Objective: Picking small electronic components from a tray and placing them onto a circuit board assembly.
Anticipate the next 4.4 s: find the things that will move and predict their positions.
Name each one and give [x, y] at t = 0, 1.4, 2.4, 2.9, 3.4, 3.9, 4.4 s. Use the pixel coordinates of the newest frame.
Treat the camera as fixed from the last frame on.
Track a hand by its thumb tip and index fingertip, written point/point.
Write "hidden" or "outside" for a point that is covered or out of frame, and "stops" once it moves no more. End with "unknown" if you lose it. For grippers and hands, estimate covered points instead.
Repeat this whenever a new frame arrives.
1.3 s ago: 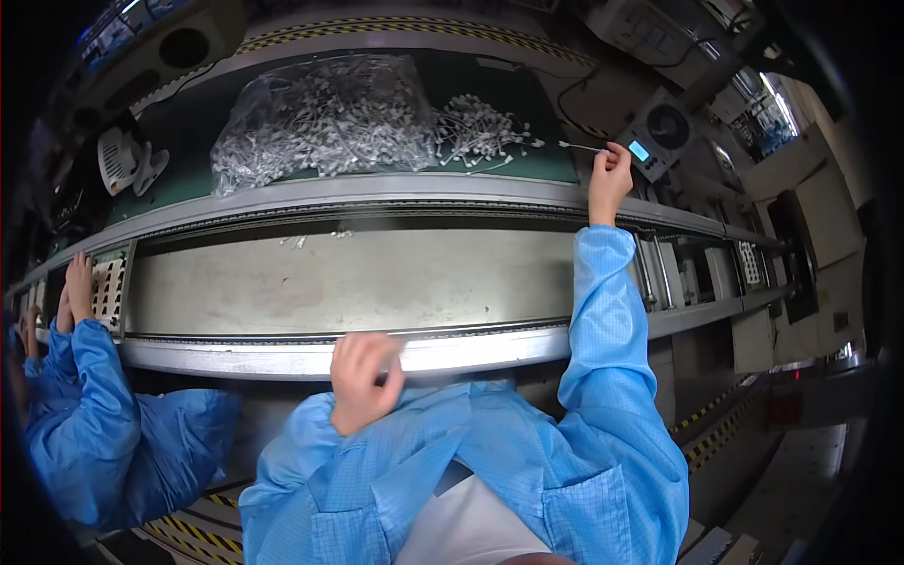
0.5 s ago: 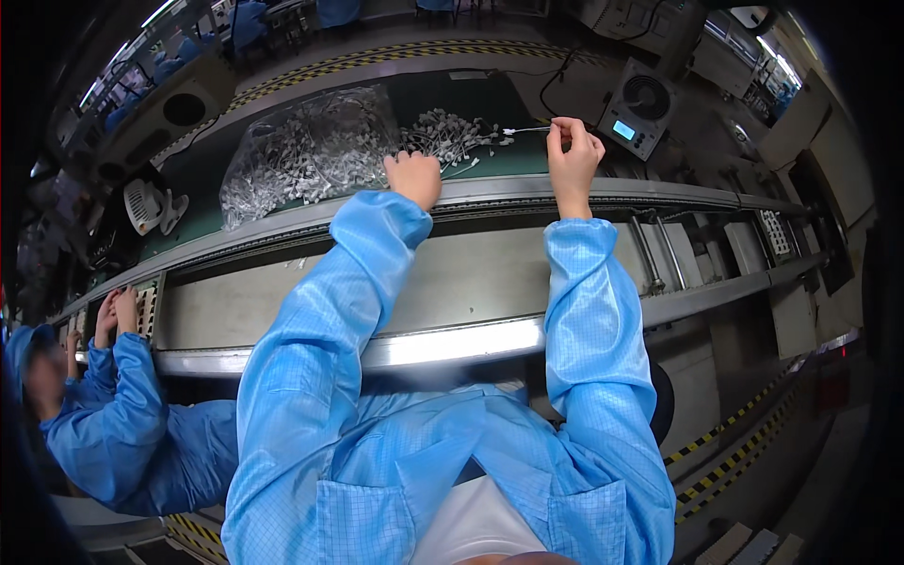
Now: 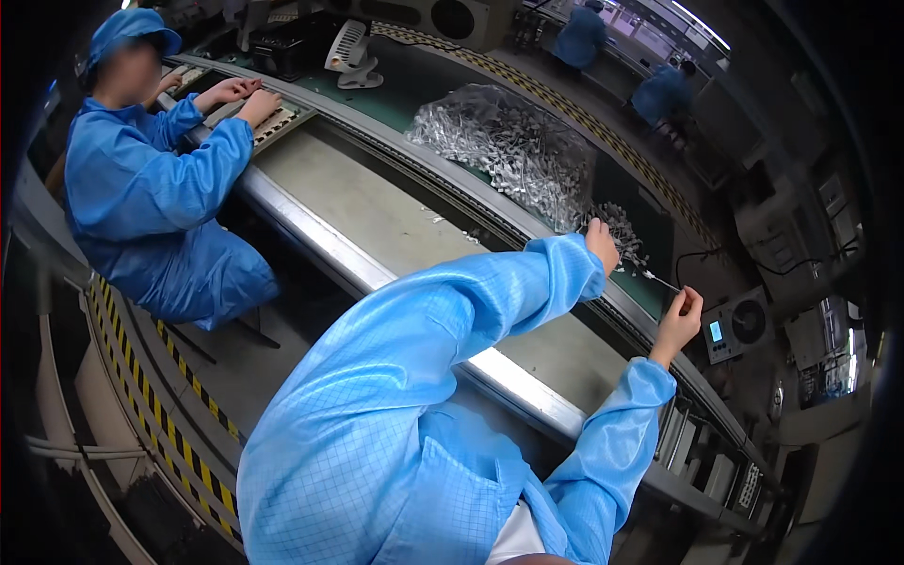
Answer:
short white cable with connector: [664, 282] [618, 267] [588, 280] [594, 272] [594, 280] [583, 287] [579, 292]
short white cable with connector: hidden [590, 272] [585, 295] [571, 290] [557, 314] [545, 314] [538, 312]
left hand: [600, 257]/[598, 253] [559, 275]/[572, 267] [567, 270]/[571, 275] [569, 276]/[579, 273] [572, 279]/[581, 278] [572, 281]/[581, 281] [571, 281]/[579, 288]
right hand: [683, 289]/[685, 287] [629, 280]/[631, 274] [611, 277]/[613, 270] [603, 281]/[603, 268] [592, 287]/[598, 274] [584, 295]/[588, 282] [580, 299]/[583, 288]

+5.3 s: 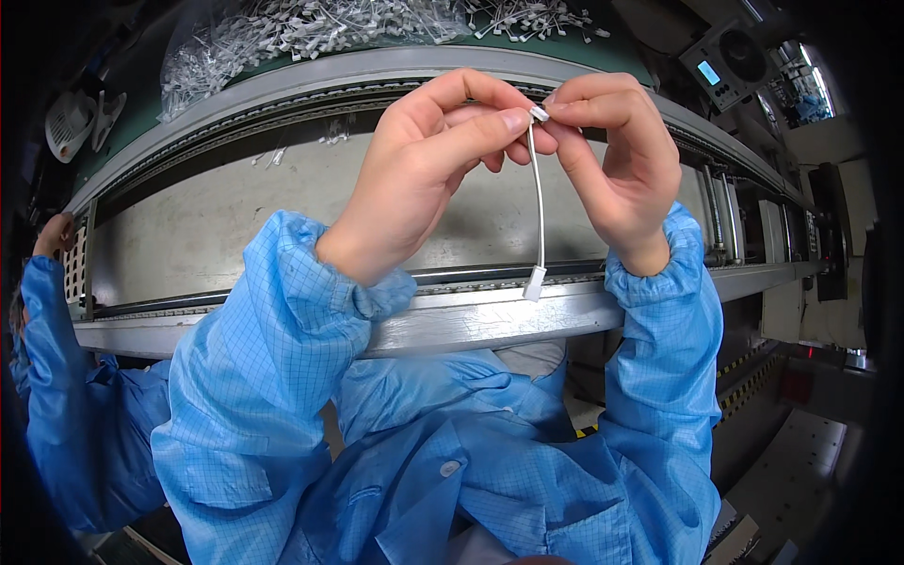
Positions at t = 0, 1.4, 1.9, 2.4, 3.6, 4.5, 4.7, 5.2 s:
short white cable with connector: [542, 114] [592, 143] [599, 148] [645, 80] [599, 59] [396, 80] [403, 83] [402, 84]
short white cable with connector: [540, 205] [564, 198] [571, 195] [585, 174] hidden [349, 174] [358, 168] [361, 164]
left hand: [511, 113]/[531, 111] [515, 112]/[527, 117] [520, 114]/[529, 117] [543, 84]/[547, 84] [273, 200]/[292, 180] [345, 109]/[346, 119] [347, 104]/[347, 119] [345, 97]/[352, 102]
right hand: [551, 124]/[561, 112] [563, 130]/[562, 123] [569, 123]/[564, 115] [635, 83]/[638, 69] [586, 60]/[599, 54] [421, 106]/[427, 100] [428, 122]/[430, 113] [428, 126]/[432, 119]

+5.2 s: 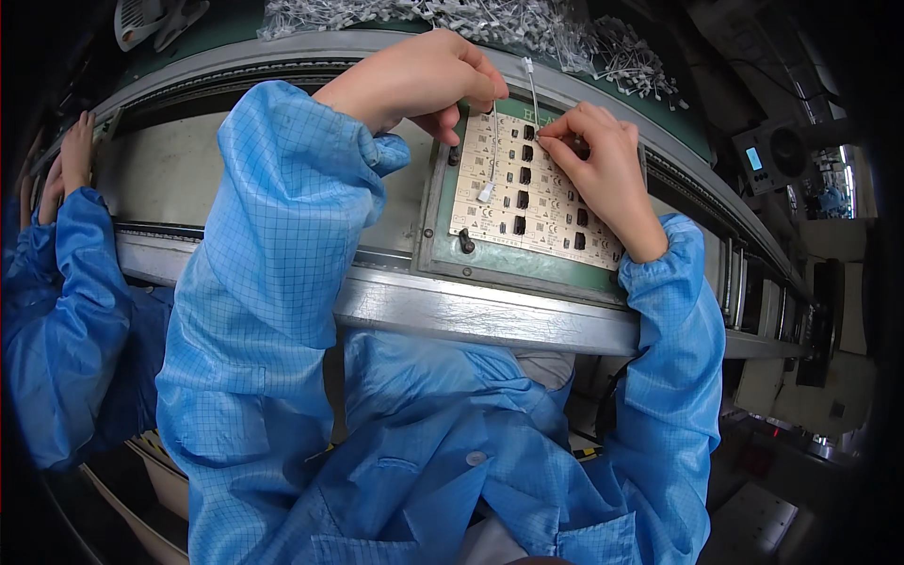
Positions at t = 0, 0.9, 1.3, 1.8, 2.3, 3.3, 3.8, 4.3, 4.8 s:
short white cable with connector: [534, 96] [538, 97] [544, 101] [553, 105] stops
short white cable with connector: [494, 153] hidden hidden [507, 49] [496, 58] [485, 71] [478, 72] [491, 82] [501, 87]
short white cable with connector: hidden hidden hidden hidden hidden [653, 79] [667, 86] [701, 86] [693, 84]
left hand: [508, 91]/[499, 95] [526, 52]/[529, 57] [538, 64]/[537, 61] [505, 92]/[510, 83] [492, 87]/[492, 83] [474, 108]/[468, 106] [474, 117]/[468, 111] [477, 140]/[478, 133] [589, 81]/[586, 67]
right hand: [548, 141]/[551, 136] [555, 135]/[554, 127] [561, 149]/[563, 142] [618, 112]/[614, 103] [636, 95]/[650, 94] [662, 88]/[667, 84] [681, 89]/[682, 85] [711, 104]/[710, 102] [694, 108]/[689, 106]

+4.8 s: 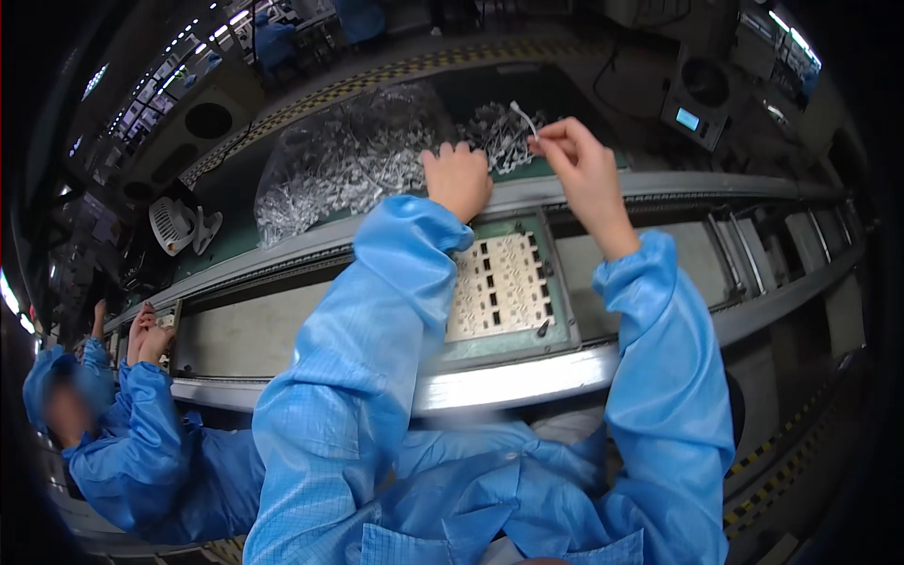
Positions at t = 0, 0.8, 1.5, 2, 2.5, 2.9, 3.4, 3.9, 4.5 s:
short white cable with connector: [527, 120] [493, 158] [478, 212] [484, 214] [481, 219] [490, 214] stops
short white cable with connector: hidden [416, 217] [355, 241] [348, 231] [359, 234] [362, 225] [394, 244] stops
left hand: [481, 176]/[473, 165] [398, 190]/[405, 193] [380, 238]/[394, 227] [364, 224]/[378, 216] [382, 237]/[384, 231] [386, 246]/[383, 241] [403, 278]/[405, 275] [401, 280]/[400, 275] [398, 281]/[396, 277]
right hand: [543, 140]/[542, 140] [519, 174]/[520, 173] [517, 237]/[517, 233] [517, 243]/[517, 238] [526, 260]/[508, 250] [515, 211]/[509, 201] [545, 150]/[549, 144] stops

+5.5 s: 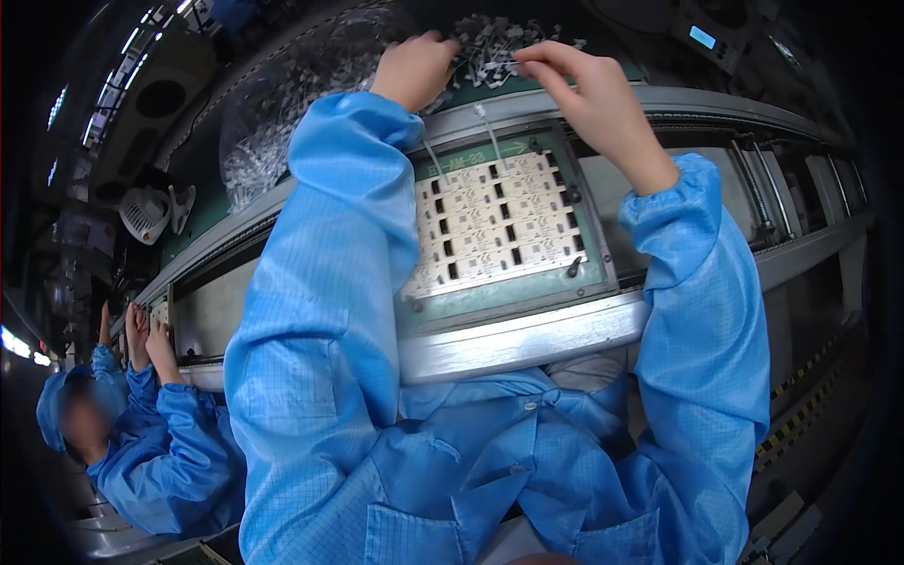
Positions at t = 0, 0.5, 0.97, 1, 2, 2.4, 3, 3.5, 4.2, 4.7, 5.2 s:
short white cable with connector: [501, 65] [496, 57] [495, 65] [496, 67] [502, 62] [466, 122] [450, 166] stops
short white cable with connector: hidden hidden hidden hidden hidden [392, 101] [350, 160] [350, 146] [401, 184] [402, 188] [408, 197]
left hand: [444, 64]/[449, 49] [448, 61]/[443, 55] [449, 84]/[447, 81] [450, 91]/[447, 88] [409, 35]/[412, 27] [373, 110]/[390, 93] [355, 157]/[356, 154] [368, 183]/[367, 176] [404, 237]/[402, 233] [400, 235]/[399, 233] [410, 243]/[401, 242]
right hand: [531, 65]/[520, 55] [523, 69]/[529, 64] [518, 74]/[519, 67] [518, 75]/[520, 69] [517, 73]/[521, 66] [470, 135]/[476, 128] [482, 198]/[485, 194] [484, 190]/[480, 181] [463, 48]/[469, 46] [538, 24]/[538, 35] [557, 74]/[545, 68]

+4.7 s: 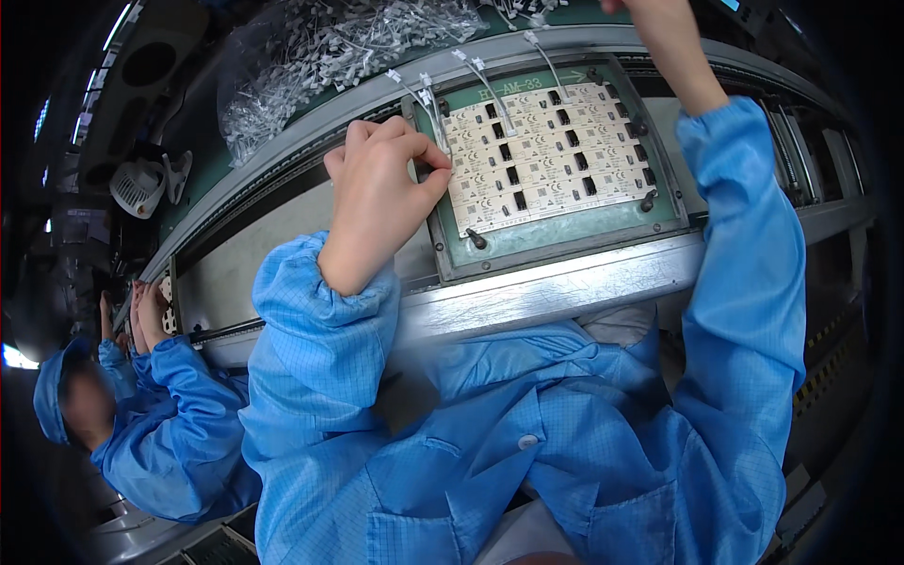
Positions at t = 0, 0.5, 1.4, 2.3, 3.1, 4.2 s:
short white cable with connector: [438, 120] [474, 132] stops
short white cable with connector: hidden outside [545, 44] [580, 72] [579, 67] [579, 76]
short white cable with connector: hidden hidden [474, 29] [437, 95] hidden hidden
left hand: [436, 173]/[435, 171] [450, 181]/[439, 181] [420, 3]/[434, 7] [411, 84]/[419, 79] [424, 95]/[421, 83] [433, 131]/[435, 111]
right hand: outside [605, 10]/[590, 3] [572, 57]/[557, 46] [598, 111]/[594, 103] [610, 104]/[599, 98] [617, 109]/[599, 99]

